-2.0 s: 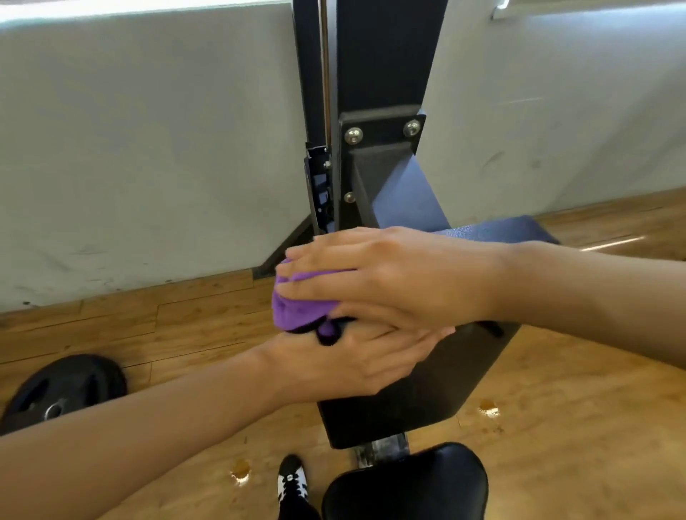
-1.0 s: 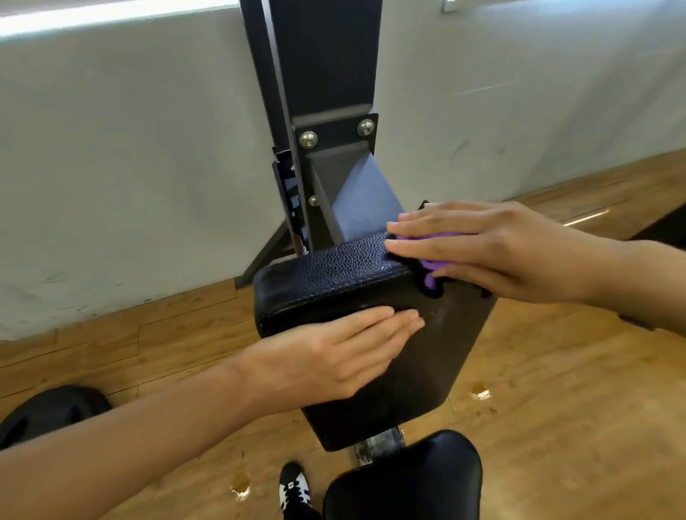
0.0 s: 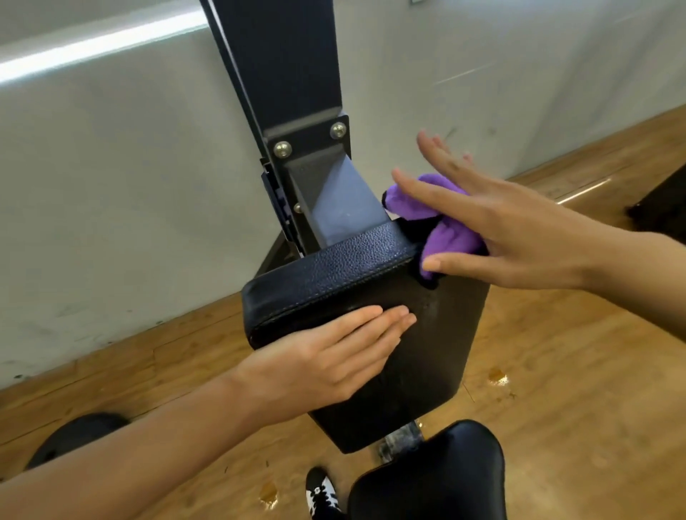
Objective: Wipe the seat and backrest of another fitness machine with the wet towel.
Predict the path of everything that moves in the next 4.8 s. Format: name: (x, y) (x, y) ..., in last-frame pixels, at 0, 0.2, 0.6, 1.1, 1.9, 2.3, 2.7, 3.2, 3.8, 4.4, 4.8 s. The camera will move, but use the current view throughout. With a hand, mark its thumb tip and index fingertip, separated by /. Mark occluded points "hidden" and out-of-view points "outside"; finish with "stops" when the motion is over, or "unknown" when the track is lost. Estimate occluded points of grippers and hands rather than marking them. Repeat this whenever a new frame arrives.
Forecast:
purple towel with black trim: (437, 223) (394, 229) (441, 216) (420, 221) (376, 250) (412, 228) (420, 225) (500, 218) (498, 238) (494, 246) (504, 262)
left hand: (351, 344)/(398, 317) (347, 343)/(397, 321) (353, 346)/(397, 317) (347, 344)/(393, 316) (353, 344)/(403, 323) (342, 352)/(387, 322) (349, 360)/(393, 326) (432, 345)/(465, 265) (476, 255)/(471, 169) (469, 259)/(454, 182) (467, 258)/(453, 181)
right hand: (420, 257)/(393, 174) (385, 244)/(366, 196) (450, 229)/(418, 203) (442, 227)/(415, 216) (381, 260)/(355, 236) (418, 232)/(394, 217) (425, 221)/(415, 218) (480, 206)/(482, 164) (493, 234)/(484, 199) (495, 252)/(484, 228) (498, 255)/(484, 232)

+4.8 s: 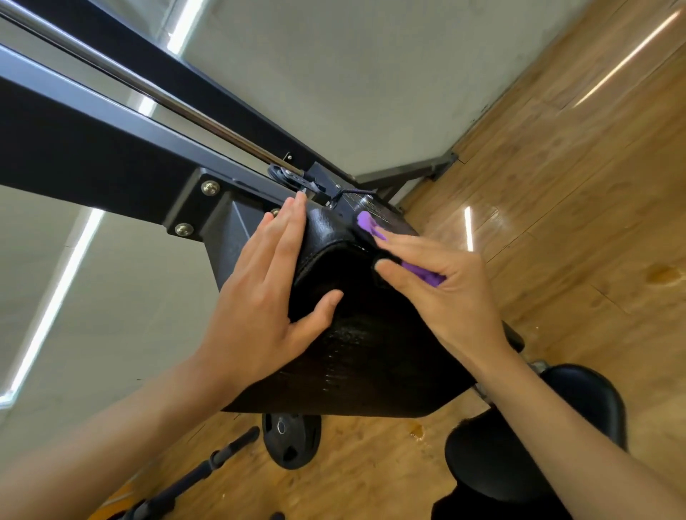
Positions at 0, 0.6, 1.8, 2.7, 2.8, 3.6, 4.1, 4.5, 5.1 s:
purple towel with black trim: (402, 257) (365, 241) (458, 289) (408, 247) (451, 275) (499, 304) (490, 300) (498, 305) (415, 252)
left hand: (340, 279)/(300, 198) (337, 280)/(299, 195) (348, 267)/(314, 173) (357, 248)/(336, 172) (354, 250)/(334, 173) (353, 250)/(336, 179) (353, 251)/(336, 178) (353, 250)/(334, 179) (355, 251)/(338, 184)
right hand: (378, 260)/(374, 226) (383, 219)/(360, 209) (437, 276)/(427, 251) (426, 257)/(408, 238) (467, 283)/(451, 270) (514, 315)/(500, 311) (499, 308)/(484, 305) (503, 301)/(488, 314) (426, 263)/(409, 235)

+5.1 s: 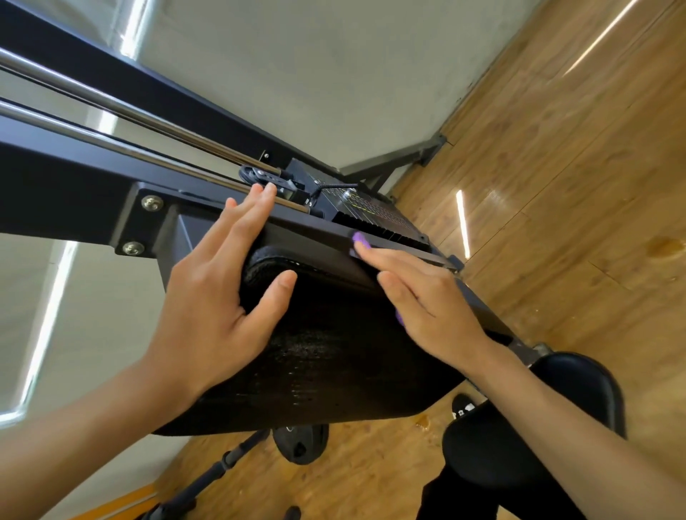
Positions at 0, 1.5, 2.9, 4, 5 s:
purple towel with black trim: (370, 255) (348, 273) (374, 274) (386, 272) (322, 247)
left hand: (288, 265)/(269, 191) (270, 264)/(255, 187) (283, 271)/(275, 206) (287, 277)/(274, 204) (289, 276)/(273, 202)
right hand: (380, 266)/(364, 236) (348, 290)/(329, 256) (383, 263)/(360, 252) (381, 263)/(363, 249) (307, 239)/(294, 201)

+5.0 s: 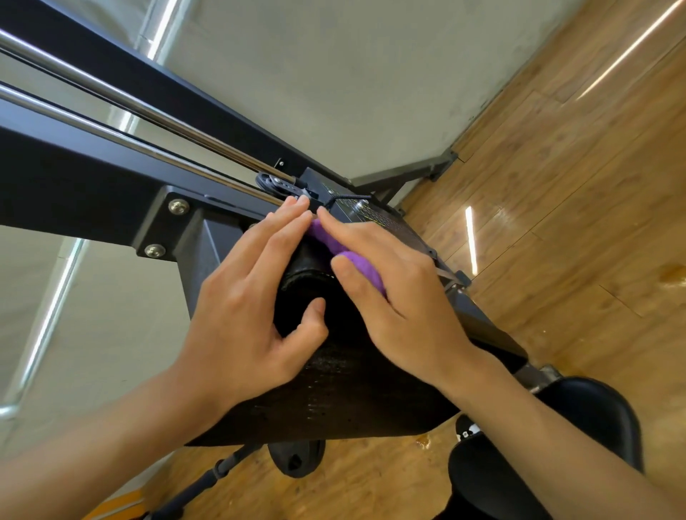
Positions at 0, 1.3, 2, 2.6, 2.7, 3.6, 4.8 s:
purple towel with black trim: (354, 264) (522, 386) (474, 325) (383, 288) (363, 292) (375, 293) (388, 295)
left hand: (322, 291)/(309, 216) (319, 290)/(301, 205) (317, 291)/(301, 208) (320, 292)/(301, 205) (320, 290)/(301, 203) (327, 297)/(297, 197) (324, 298)/(292, 195)
right hand: (341, 255)/(328, 216) (526, 349)/(510, 338) (464, 306)/(441, 296) (371, 304)/(350, 254) (346, 285)/(326, 231) (377, 291)/(360, 250) (386, 296)/(371, 256)

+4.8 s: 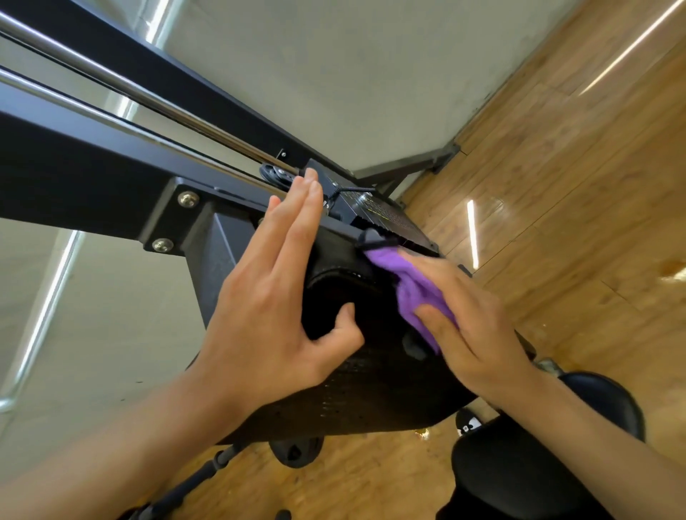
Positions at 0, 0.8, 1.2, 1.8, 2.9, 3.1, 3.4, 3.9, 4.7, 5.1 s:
purple towel with black trim: (414, 292) (442, 290) (508, 320) (498, 311) (433, 284) (446, 298) (344, 251) (500, 311) (341, 246) (231, 295)
left hand: (351, 295)/(316, 187) (352, 295)/(343, 224) (351, 297)/(340, 227) (350, 294)/(334, 201) (354, 300)/(325, 196) (353, 301)/(323, 192) (352, 292)/(309, 176) (349, 296)/(333, 221) (342, 318)/(275, 184) (206, 410)/(189, 310)
right hand: (411, 292)/(396, 251) (439, 281)/(419, 264) (505, 312)/(490, 311) (496, 306)/(482, 302) (416, 271)/(397, 243) (440, 293)/(422, 253) (344, 260)/(324, 209) (514, 316)/(498, 308) (355, 255)/(329, 227) (219, 299)/(226, 287)

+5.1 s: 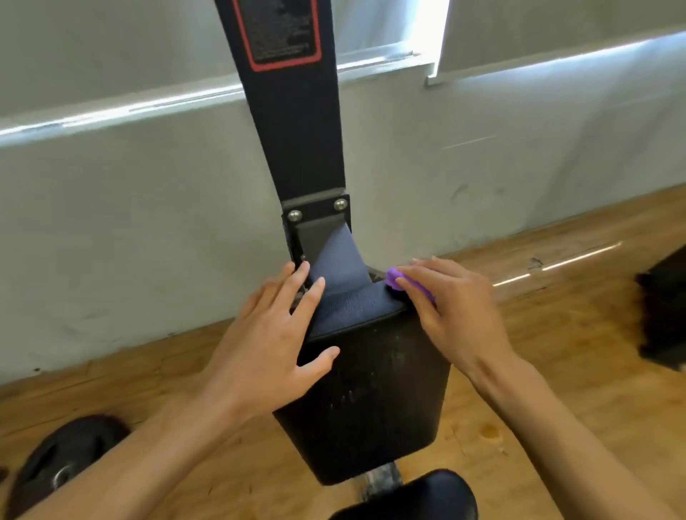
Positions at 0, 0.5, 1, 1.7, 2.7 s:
purple towel with black trim: (401, 281) (317, 308) (317, 308) (332, 363) (235, 387)
left hand: (338, 344)/(322, 274) (297, 362)/(283, 279) (306, 358)/(276, 277) (293, 344)/(310, 328) (228, 367)/(257, 364)
right hand: (400, 279)/(389, 275) (319, 311)/(313, 306) (309, 322)/(303, 284) (369, 330)/(360, 270) (272, 351)/(241, 308)

